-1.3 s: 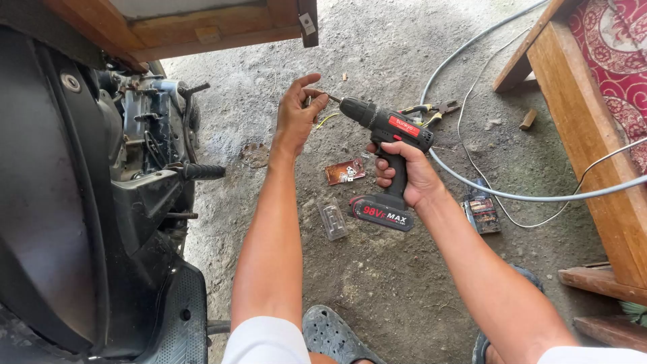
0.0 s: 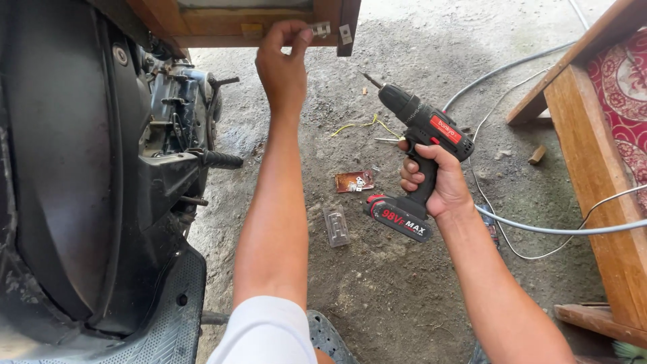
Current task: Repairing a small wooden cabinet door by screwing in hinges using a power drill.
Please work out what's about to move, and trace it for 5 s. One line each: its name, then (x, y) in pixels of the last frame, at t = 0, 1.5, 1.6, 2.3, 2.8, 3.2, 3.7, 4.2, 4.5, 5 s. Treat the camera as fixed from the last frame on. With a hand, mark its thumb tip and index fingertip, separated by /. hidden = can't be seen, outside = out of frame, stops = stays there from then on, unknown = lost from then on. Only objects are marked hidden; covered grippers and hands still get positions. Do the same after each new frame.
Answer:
black and red cordless drill: (427, 147) (430, 136) (431, 136) (436, 134) (439, 134) (438, 132) (434, 133) (429, 130) (423, 128) (423, 130)
small metal hinge: (319, 29) hidden hidden (343, 19) hidden hidden hidden (328, 3) (324, 4) (309, 6)
left hand: (308, 33)/(305, 29) outside/(323, 14) (329, 2)/(318, 6) (334, 8)/(331, 18) (349, 9)/(343, 18) (338, 0)/(328, 6) (326, 6)/outside (331, 9)/(304, 8) (330, 13)/(313, 10) (313, 11)/(298, 7)
right hand: (421, 147)/(404, 147) (425, 141)/(406, 139) (426, 140)/(408, 139) (432, 138)/(414, 136) (436, 138)/(417, 136) (434, 136)/(415, 135) (430, 136)/(410, 134) (424, 134)/(406, 133) stops

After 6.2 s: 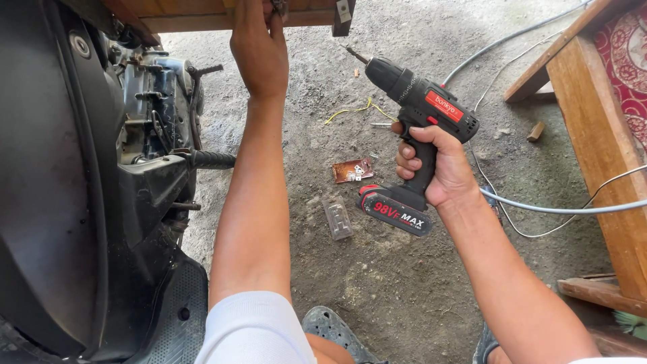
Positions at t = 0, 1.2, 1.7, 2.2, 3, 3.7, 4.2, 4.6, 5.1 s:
left hand: (276, 13)/outside (283, 10)/(278, 16) (281, 7)/(278, 10) (277, 1)/(274, 2) (278, 3)/(276, 6) (272, 0)/(269, 9) outside/(272, 3) outside outside/(274, 9)

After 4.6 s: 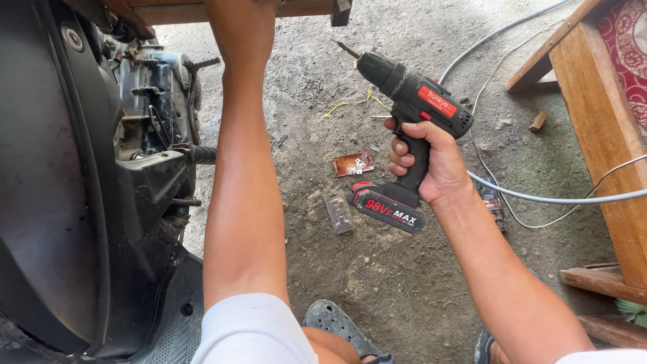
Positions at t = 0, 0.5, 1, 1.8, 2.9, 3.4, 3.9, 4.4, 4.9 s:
black and red cordless drill: (413, 120) (414, 121) (414, 120) (416, 119) (430, 120) (429, 106) (429, 72) (408, 59) (397, 59)
right hand: (410, 126)/(390, 126) (409, 127)/(391, 126) (409, 127)/(390, 125) (412, 125)/(392, 124) (425, 124)/(405, 123) (420, 113)/(401, 108) (402, 79)/(396, 67) (381, 69)/(379, 58) (363, 75)/(368, 76)

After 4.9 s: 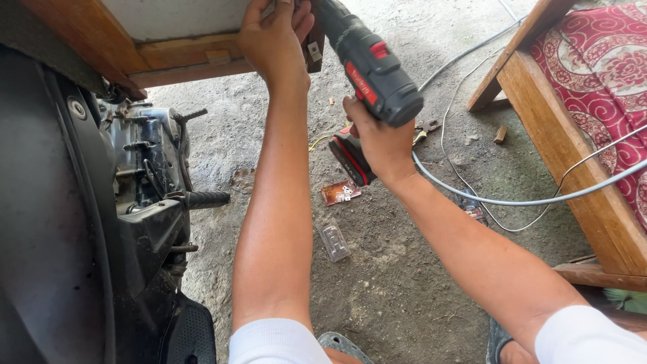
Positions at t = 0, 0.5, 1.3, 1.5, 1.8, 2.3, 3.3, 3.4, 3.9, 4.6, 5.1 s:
black and red cordless drill: (374, 86) (370, 86) (368, 89) (366, 88) (367, 87) (365, 84) (359, 86) stops
right hand: (347, 102)/(351, 103) (343, 103)/(347, 102) (341, 106)/(347, 102) (341, 104)/(348, 98) (341, 105)/(347, 102) (340, 103)/(346, 101) (329, 105)/(340, 103) stops

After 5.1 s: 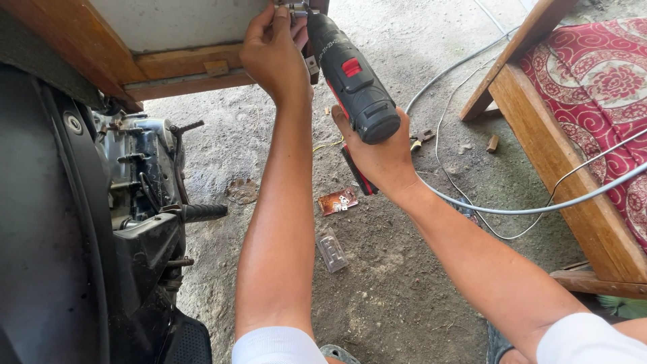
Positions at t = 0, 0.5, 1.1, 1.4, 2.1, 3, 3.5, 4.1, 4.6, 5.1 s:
left hand: (281, 11)/(279, 3) (280, 11)/(278, 3) (279, 11)/(278, 3) (279, 11)/(278, 3) (279, 12)/(277, 2) (233, 40)/(244, 71) (216, 42)/(221, 69) (218, 51)/(218, 75) stops

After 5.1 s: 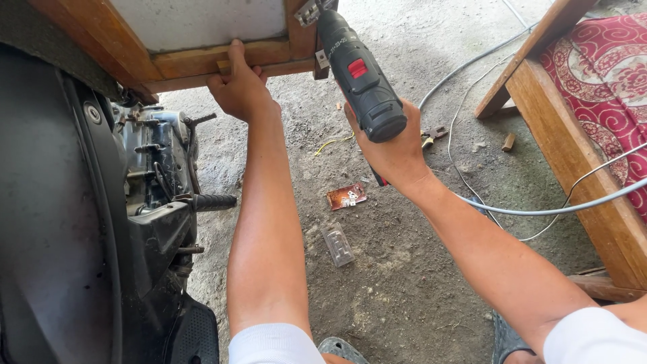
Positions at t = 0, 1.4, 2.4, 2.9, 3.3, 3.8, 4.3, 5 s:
left hand: (234, 44)/(232, 68) (235, 44)/(235, 71) (256, 38)/(220, 51) (328, 32)/(291, 10) (318, 13)/(294, 11) (254, 38)/(240, 62) (242, 34)/(222, 58) (241, 41)/(221, 57)

